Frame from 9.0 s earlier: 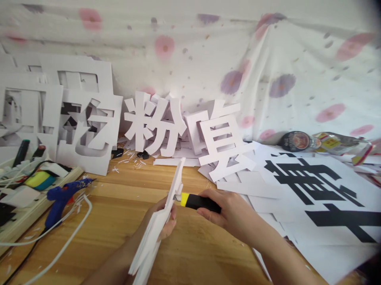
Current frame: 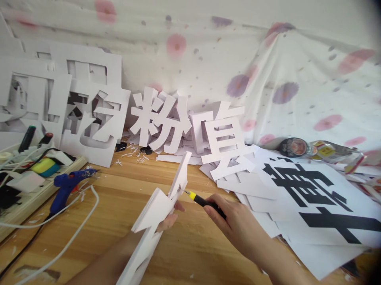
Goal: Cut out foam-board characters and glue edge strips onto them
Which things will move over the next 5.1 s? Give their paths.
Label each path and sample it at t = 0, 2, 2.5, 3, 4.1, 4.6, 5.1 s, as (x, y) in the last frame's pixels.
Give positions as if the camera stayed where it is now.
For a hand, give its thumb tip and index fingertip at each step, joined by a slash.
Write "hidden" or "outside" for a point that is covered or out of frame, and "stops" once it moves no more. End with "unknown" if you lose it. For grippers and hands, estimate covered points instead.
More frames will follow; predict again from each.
white foam-board character cutout: hidden (143, 229) (146, 226) hidden (191, 191) (206, 199) (206, 200)
yellow and black utility knife: (204, 203) (206, 188) (207, 193) hidden (221, 194) (206, 209) (206, 210)
right hand: (207, 205)/(209, 212) (196, 205)/(199, 192) (200, 201)/(201, 194) unknown

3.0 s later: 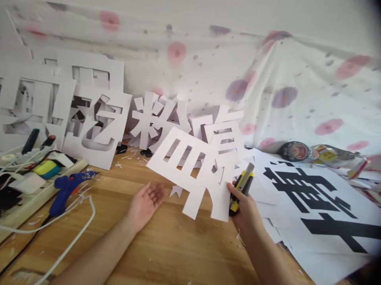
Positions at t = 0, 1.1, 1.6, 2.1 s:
white foam-board character cutout: hidden (189, 195) (204, 203) (204, 204)
yellow and black utility knife: hidden (220, 198) (204, 213) (205, 214)
left hand: (153, 185)/(160, 185) (180, 176)/(175, 167) (190, 188)/(185, 178) (190, 188)/(187, 180)

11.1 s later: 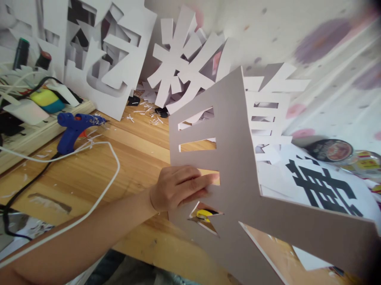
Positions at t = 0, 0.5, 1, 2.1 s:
white foam-board character cutout: (229, 186) (228, 185) (213, 170) (189, 210)
left hand: (205, 192)/(214, 178) (206, 192)/(213, 179) (196, 164)/(202, 157) (236, 165)/(239, 154)

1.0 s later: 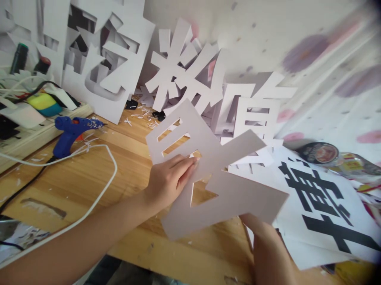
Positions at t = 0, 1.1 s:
white foam-board character cutout: (208, 173) (185, 212)
left hand: (192, 167)/(198, 160) (231, 168)/(234, 157)
right hand: (230, 190)/(230, 184) (241, 177)/(241, 175)

